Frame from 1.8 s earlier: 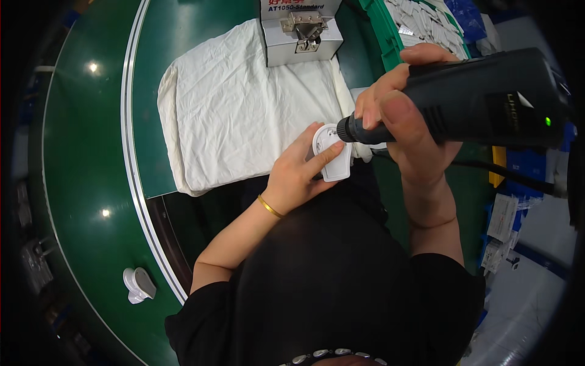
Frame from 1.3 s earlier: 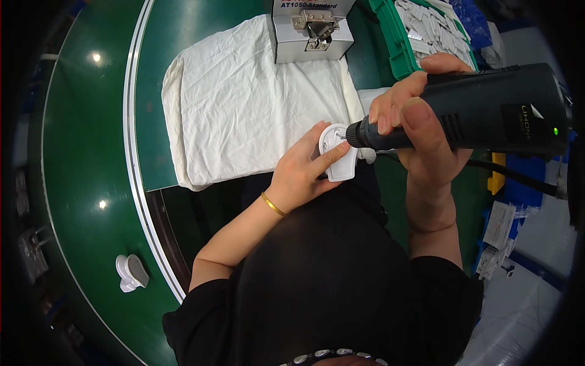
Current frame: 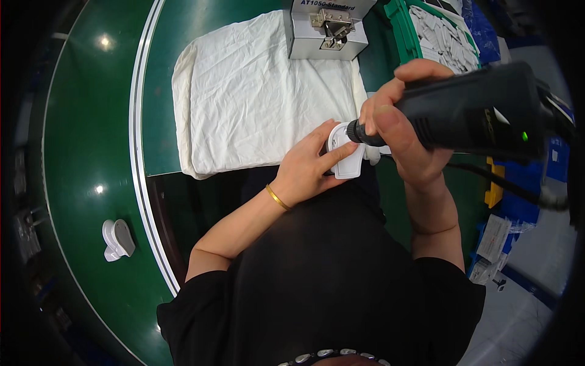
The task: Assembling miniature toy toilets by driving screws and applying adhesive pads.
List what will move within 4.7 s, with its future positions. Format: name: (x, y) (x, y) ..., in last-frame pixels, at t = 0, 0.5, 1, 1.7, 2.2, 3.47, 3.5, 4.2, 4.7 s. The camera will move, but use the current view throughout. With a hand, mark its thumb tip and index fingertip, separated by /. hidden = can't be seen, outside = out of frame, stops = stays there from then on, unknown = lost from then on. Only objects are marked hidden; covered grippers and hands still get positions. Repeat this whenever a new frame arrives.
black electric screwdriver: (452, 113) (428, 67) (435, 67) (467, 66) outside outside outside (460, 113) (453, 124)
white toy toilet: (346, 151) (285, 94) outside outside stops
white toy toilet: (118, 240) (118, 240) (118, 240) (118, 240) (264, 165) (338, 154) stops
left hand: (343, 174)/(357, 145) (245, 88)/(296, 87) outside (117, 159)/(85, 140) (248, 161)/(246, 129) (338, 179)/(352, 146) stops
right hand: (373, 116)/(395, 72) (427, 39)/(421, 34) (435, 47)/(430, 36) (468, 54)/(463, 32) outside outside outside (396, 114)/(416, 61) (395, 121)/(422, 81)

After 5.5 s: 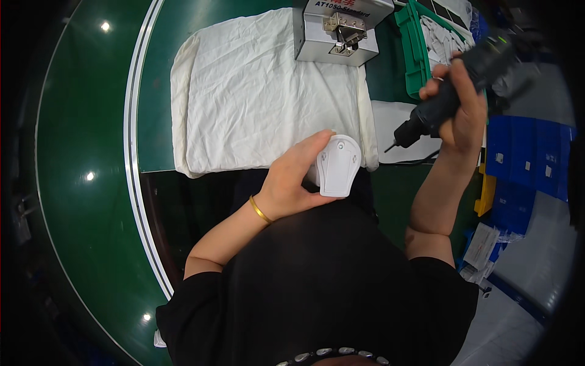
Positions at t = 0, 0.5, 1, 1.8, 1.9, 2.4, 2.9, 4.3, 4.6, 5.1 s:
black electric screwdriver: (452, 93) (384, 70) (385, 62) stops
white toy toilet: (337, 166) (354, 148) (378, 135) (365, 127) (362, 125) (341, 115) outside outside stops
black adhesive pad: hidden hidden hidden hidden hidden hidden (452, 139) (452, 139) (453, 142) (466, 152)
left hand: (336, 192)/(331, 135) (346, 181)/(309, 92) (353, 147)/(347, 83) (365, 170)/(320, 69) (363, 169)/(314, 67) (306, 137)/(317, 99) outside (403, 104)/(425, 92) (406, 148)/(432, 119) (435, 83)/(441, 77)
right hand: (458, 68)/(450, 52) (376, 55)/(388, 43) (374, 97)/(365, 92) (361, 162)/(373, 119) (349, 173)/(357, 127) (334, 128)/(340, 103) (369, 82)/(368, 68) (430, 132)/(435, 127) (428, 132)/(434, 128) (461, 153)/(470, 151)

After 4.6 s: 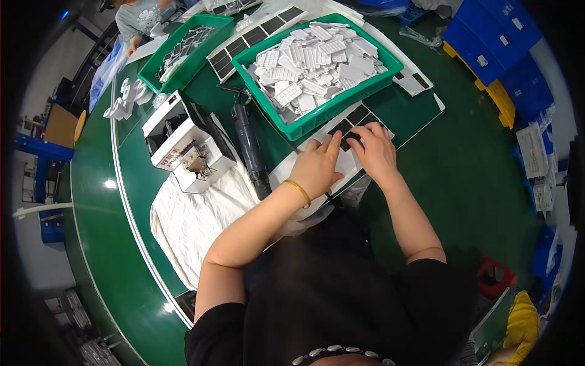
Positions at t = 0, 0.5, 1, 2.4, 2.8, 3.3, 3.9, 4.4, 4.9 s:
black adhesive pad: (377, 130) (391, 129) (350, 95) (293, 188) (282, 186) (279, 179) (283, 180) (273, 184) hidden
white plastic battery cover: hidden hidden (321, 130) (297, 176) (292, 173) (286, 170) (289, 173) (280, 179) hidden
left hand: (338, 177)/(338, 132) (302, 107)/(300, 97) (308, 137)/(305, 125) (298, 204)/(281, 176) (282, 192)/(272, 179) (279, 188)/(269, 177) (282, 190)/(274, 181) (282, 190)/(280, 187) (263, 192)/(259, 180)
right hand: (351, 141)/(356, 131) (395, 130)/(403, 118) (350, 135)/(357, 109) (305, 184)/(316, 155) (304, 186)/(305, 171) (303, 170)/(310, 145) (307, 168)/(320, 163) (295, 173)/(294, 170) (211, 48)/(212, 52)

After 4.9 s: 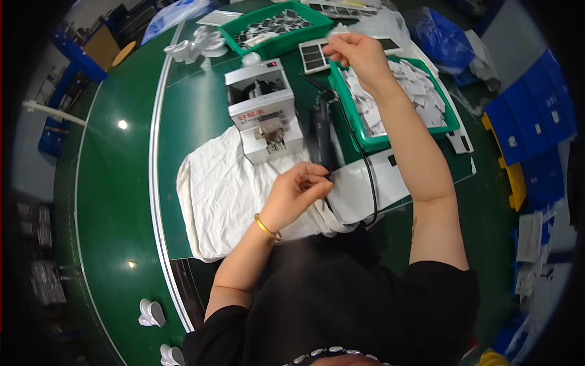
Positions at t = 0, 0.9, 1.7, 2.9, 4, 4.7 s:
black adhesive pad: hidden (408, 164) (418, 148) (367, 179) (351, 172) hidden
white plastic battery cover: hidden hidden (367, 113) (363, 172) (351, 169) hidden
left hand: (327, 186)/(324, 174) (376, 176)/(377, 165) (369, 123)/(366, 108) (352, 196)/(350, 167) (340, 181)/(338, 170) (242, 175)/(235, 161)
right hand: (331, 40)/(326, 44) (402, 163)/(405, 159) (420, 152)/(426, 143) (368, 181)/(381, 163) (374, 163)/(385, 160) (308, 27)/(302, 31)

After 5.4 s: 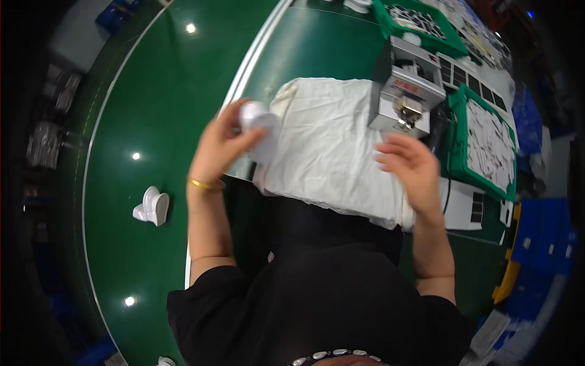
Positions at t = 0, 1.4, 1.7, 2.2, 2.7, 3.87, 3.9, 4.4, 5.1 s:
black electric screwdriver: (437, 137) (489, 157) (484, 123) (440, 107) (437, 125) (451, 204) (451, 203) (471, 138) (434, 138)
white toy toilet: (259, 128) (394, 207) (391, 211) (384, 212) (384, 212) (386, 213) (386, 213) (388, 211) (365, 136)
left hand: (259, 130)/(251, 102) (390, 237)/(394, 183) (385, 238)/(394, 193) (377, 233)/(393, 207) (378, 232)/(393, 206) (381, 232)/(394, 207) (381, 232)/(394, 207) (382, 232)/(396, 199) (370, 162)/(356, 101)
right hand: (388, 157)/(388, 137) (517, 142)/(506, 116) (503, 96)/(510, 79) (437, 76)/(440, 50) (442, 66)/(448, 61) (431, 197)/(451, 173) (430, 197)/(451, 174) (466, 115)/(467, 117) (453, 71)/(455, 70)

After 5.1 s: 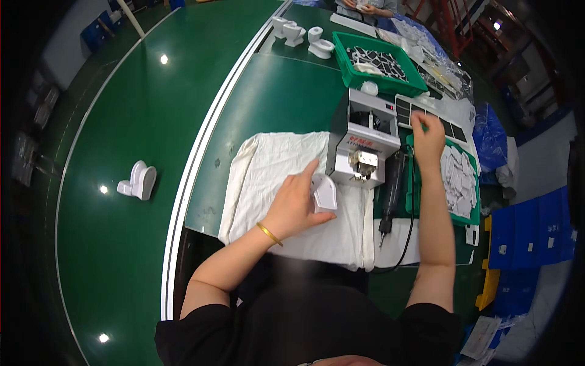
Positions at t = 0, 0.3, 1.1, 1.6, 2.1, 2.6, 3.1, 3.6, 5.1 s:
white toy toilet: (324, 194) (322, 197) (311, 203) (311, 203) (315, 200) (320, 214) (339, 222) (339, 220) (335, 215)
white toy toilet: (138, 181) (138, 181) (226, 148) (229, 157) stops
small white wiping cloth: (367, 69) (363, 69) (410, 102) (384, 93) (377, 93) (398, 128) (357, 242) (350, 244) (359, 242)
left hand: (329, 216)/(316, 160) (333, 224)/(311, 168) (227, 160)/(215, 132) (300, 210)/(283, 158) (317, 227)/(302, 175) (324, 241)/(311, 188) (331, 243)/(330, 196) (339, 243)/(332, 196) (337, 232)/(322, 193)
right hand: (414, 118)/(416, 115) (365, 67)/(366, 58) (419, 80)/(417, 89) (385, 85)/(379, 79) (381, 91)/(371, 85) (401, 100)/(392, 90) (365, 253)/(355, 241) (358, 256)/(348, 242) (349, 245)/(351, 240)

